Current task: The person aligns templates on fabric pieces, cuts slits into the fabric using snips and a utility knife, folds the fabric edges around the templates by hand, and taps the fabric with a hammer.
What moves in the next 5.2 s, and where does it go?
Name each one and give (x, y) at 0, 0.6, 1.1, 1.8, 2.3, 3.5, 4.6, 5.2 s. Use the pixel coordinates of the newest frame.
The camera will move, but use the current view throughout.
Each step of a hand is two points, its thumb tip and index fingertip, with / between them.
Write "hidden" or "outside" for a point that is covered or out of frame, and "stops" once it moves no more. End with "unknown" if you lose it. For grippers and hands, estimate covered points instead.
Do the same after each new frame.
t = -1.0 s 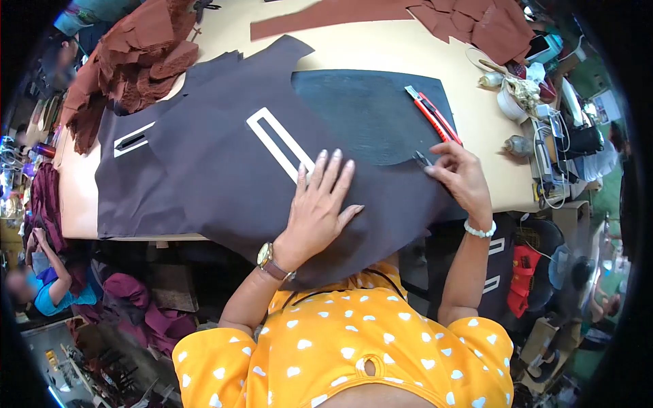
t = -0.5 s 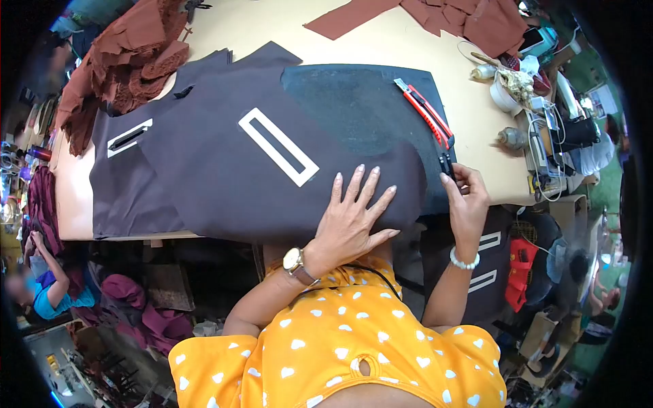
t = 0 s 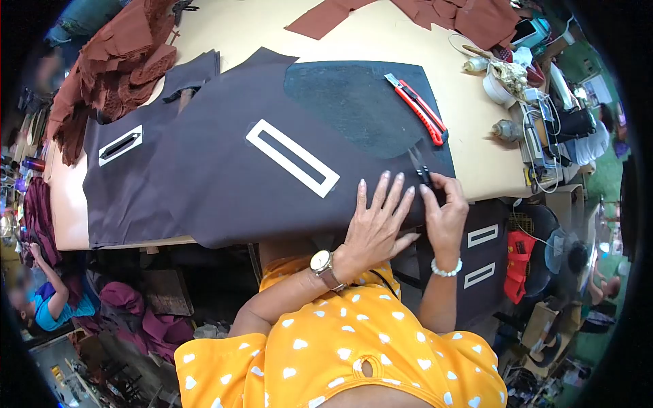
dark fabric piece with white slot template: (291, 168) (273, 171) (259, 172) (264, 171) (269, 172) (278, 175) (270, 167) (274, 175)
black thread snips: (422, 170) (410, 177) (410, 177) (410, 177) (410, 177) hidden (420, 172) (275, 141)
red utility knife: (418, 109) (406, 97) (283, 153) (283, 154) (282, 153) (302, 167) (400, 109) (400, 109)
left hand: (414, 235)/(411, 190) (300, 178)/(250, 140) (308, 181)/(249, 141) (251, 123)/(238, 118) (254, 135)/(251, 87) (255, 134)/(246, 105) (165, 126)/(180, 123) (231, 156)/(239, 156)
right hand: (424, 189)/(432, 178) (413, 115)/(421, 101) (311, 169)/(293, 140) (310, 168)/(291, 140) (309, 166)/(290, 139) (333, 178)/(313, 159) (428, 165)/(440, 157) (290, 147)/(279, 133)

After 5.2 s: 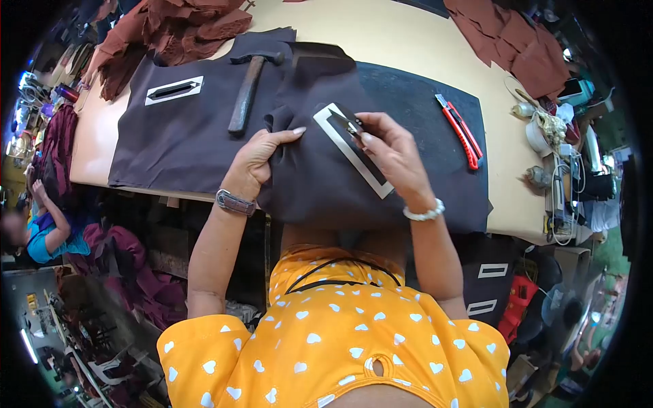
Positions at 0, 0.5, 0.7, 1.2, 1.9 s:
black thread snips: (350, 125) (365, 168) (364, 171) (370, 191) (369, 192)
left hand: (300, 128)/(304, 131) (327, 151)/(317, 145) (334, 160)/(324, 148) (342, 161)/(334, 144) (347, 167)/(341, 157)
right hand: (363, 135)/(354, 120) (371, 169)/(361, 166) (370, 170)/(361, 166) (382, 189)/(378, 191) (378, 190)/(379, 194)

